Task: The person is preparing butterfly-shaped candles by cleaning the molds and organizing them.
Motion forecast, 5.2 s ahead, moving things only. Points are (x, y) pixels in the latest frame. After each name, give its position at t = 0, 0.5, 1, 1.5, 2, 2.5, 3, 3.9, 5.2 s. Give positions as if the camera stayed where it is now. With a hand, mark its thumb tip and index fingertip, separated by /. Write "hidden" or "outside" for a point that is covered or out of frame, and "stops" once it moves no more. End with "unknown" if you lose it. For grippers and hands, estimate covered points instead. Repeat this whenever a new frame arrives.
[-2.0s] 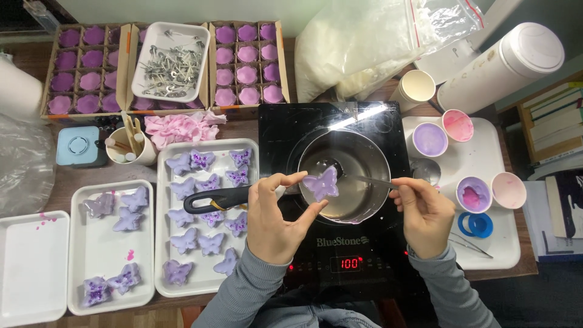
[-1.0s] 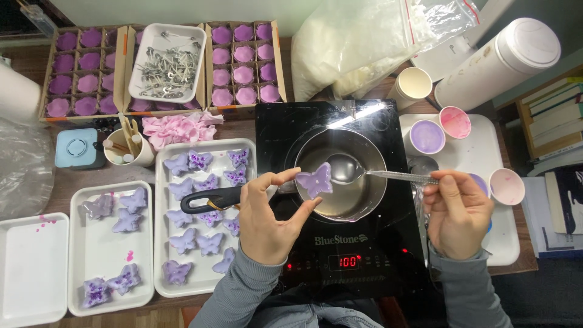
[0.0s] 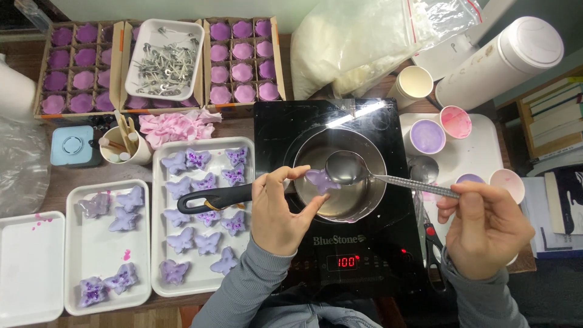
long metal spoon: (396, 181) (389, 197) (399, 185) (379, 178) (355, 194) (382, 173) (400, 168) (402, 171) (353, 179)
left hand: (325, 197)/(297, 172) (326, 197)/(296, 173) (325, 198)/(293, 174) (321, 201)/(292, 174) (318, 201)/(285, 174) (317, 203)/(284, 177) (327, 201)/(296, 175) (324, 201)/(292, 175) (320, 209)/(290, 182)
right hand: (470, 192)/(459, 190) (463, 214)/(458, 214) (484, 201)/(477, 198) (424, 184)/(419, 177) (399, 190)/(391, 185) (444, 173)/(435, 170) (474, 169)/(463, 170) (479, 175)/(467, 176) (395, 189)/(395, 179)

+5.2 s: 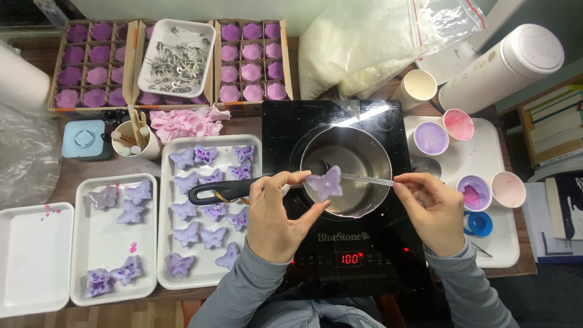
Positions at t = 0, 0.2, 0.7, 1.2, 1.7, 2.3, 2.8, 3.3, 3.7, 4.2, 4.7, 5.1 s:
purple butterfly candle mold: (325, 183) (323, 185) (315, 200) (288, 217) (248, 233) (173, 254) (136, 256) (105, 254) (97, 252) (104, 242) (110, 230) (111, 226)
left hand: (325, 203)/(296, 176) (322, 206)/(294, 177) (316, 222)/(285, 195) (289, 238)/(254, 211) (251, 254)/(213, 228) (183, 273)/(131, 253) (147, 275)/(99, 257) (116, 270)/(75, 256) (111, 266)/(72, 254) (119, 253)/(84, 243) (124, 240)/(93, 229) (120, 237)/(92, 225)
right hand: (398, 187)/(398, 177) (399, 186)/(409, 172) (341, 220)/(346, 182) (306, 233)/(305, 188) (268, 249)/(256, 201) (194, 268)/(170, 223) (156, 268)/(125, 226) (122, 264)/(86, 231) (112, 261)/(76, 232) (115, 250)/(81, 224) (125, 237)/(88, 211) (127, 232)/(93, 206)

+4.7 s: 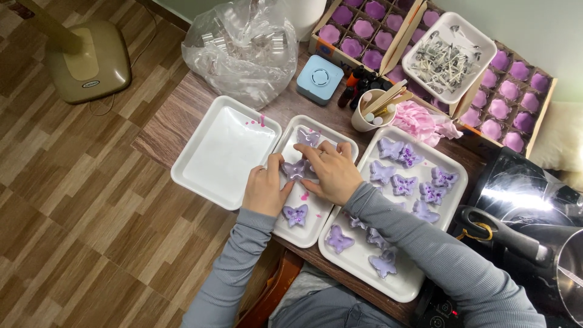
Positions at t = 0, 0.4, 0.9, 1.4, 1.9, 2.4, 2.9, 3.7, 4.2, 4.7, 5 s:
purple butterfly candle mold: (340, 240) (340, 240) (340, 240) (340, 240) (340, 240) (340, 244) (347, 247) (461, 314) outside outside outside
long metal spoon: (571, 276) (571, 276) (571, 276) (571, 276) (571, 276) (571, 276) (571, 276) (571, 276) (571, 276) outside outside
left hand: (292, 183)/(281, 160) (292, 179)/(284, 157) (293, 178)/(286, 154) (332, 200)/(326, 185) (335, 244)/(346, 216) (330, 249)/(338, 226) (339, 252)/(339, 224) outside/(437, 296) outside outside/(544, 315) outside/(536, 299)
right hand: (303, 184)/(297, 145) (303, 179)/(299, 142) (302, 178)/(299, 141) (343, 198)/(340, 176) (357, 248)/(352, 219) (341, 259)/(343, 224) (351, 262)/(351, 226) outside/(513, 301) outside outside outside

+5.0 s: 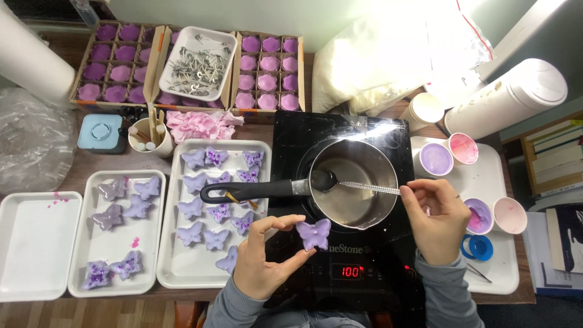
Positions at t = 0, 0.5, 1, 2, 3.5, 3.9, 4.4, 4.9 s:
purple butterfly candle mold: (313, 234) (311, 226) (309, 220) (300, 214) (332, 171) (331, 170) (326, 168) (323, 172)
long metal spoon: (361, 185) (350, 183) (356, 187) (356, 191) (401, 179) (393, 190) (411, 165) (357, 189)
left hand: (311, 250)/(282, 221) (308, 242)/(279, 213) (307, 237)/(279, 207) (298, 233)/(268, 206) (335, 188)/(309, 161) (335, 186)/(309, 159) (327, 187)/(294, 162) (323, 191)/(292, 165)
right hand: (404, 190)/(411, 184) (383, 192)/(386, 184) (389, 191)/(387, 182) (404, 201)/(397, 195) (468, 194)/(459, 192) (455, 214)/(455, 213) (473, 177)/(465, 176) (395, 191)/(389, 187)

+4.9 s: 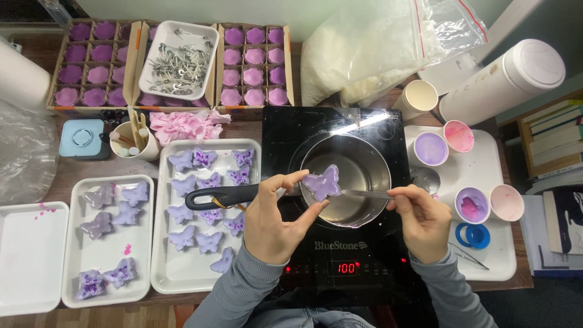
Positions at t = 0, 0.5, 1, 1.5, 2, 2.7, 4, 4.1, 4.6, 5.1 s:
long metal spoon: (357, 193) (362, 195) (399, 171) (400, 179) (401, 192) (416, 171) (383, 178) (390, 172) (406, 169) (401, 183)
left hand: (323, 203)/(288, 178) (322, 205)/(287, 181) (325, 204)/(293, 182) (330, 200)/(304, 175) (332, 197)/(304, 172) (330, 200)/(300, 175) (328, 204)/(302, 174) (327, 203)/(302, 174) stops
right hand: (397, 196)/(391, 192) (415, 197)/(408, 192) (466, 181)/(459, 178) (474, 185)/(464, 185) (475, 210)/(468, 207) (496, 184)/(486, 184) (439, 179)/(432, 174) (448, 175)/(442, 170) (478, 173)/(469, 173) (479, 192)/(474, 188)

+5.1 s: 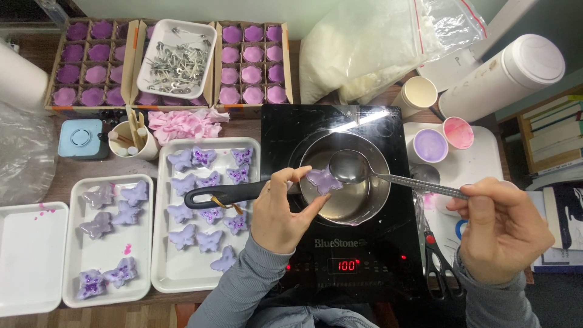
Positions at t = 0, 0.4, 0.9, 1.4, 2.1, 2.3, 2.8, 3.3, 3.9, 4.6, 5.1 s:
purple butterfly candle mold: (324, 179) (323, 179) (320, 183) (313, 193) (302, 215) (292, 223) (253, 238) (213, 256) (161, 273) (118, 265) (104, 248)
long metal spoon: (399, 181) (403, 186) (389, 171) (358, 176) (366, 180) stops
left hand: (326, 197)/(296, 176) (326, 196)/(296, 174) (323, 202)/(291, 181) (316, 211)/(282, 191) (306, 236)/(272, 210) (293, 243)/(257, 221) (259, 259)/(220, 235) (225, 272)/(178, 253) (175, 291)/(121, 274) (131, 279)/(89, 266) (117, 263)/(82, 253)
right hand: (477, 189)/(472, 185) (482, 199)/(480, 195) (437, 178)/(433, 172) (397, 188)/(395, 177) (351, 234)/(356, 193) (322, 249)/(323, 192) (282, 256)/(275, 198) (241, 267)/(220, 214) (190, 281)/(160, 231) (142, 272)/(107, 231) (126, 255)/(94, 225)

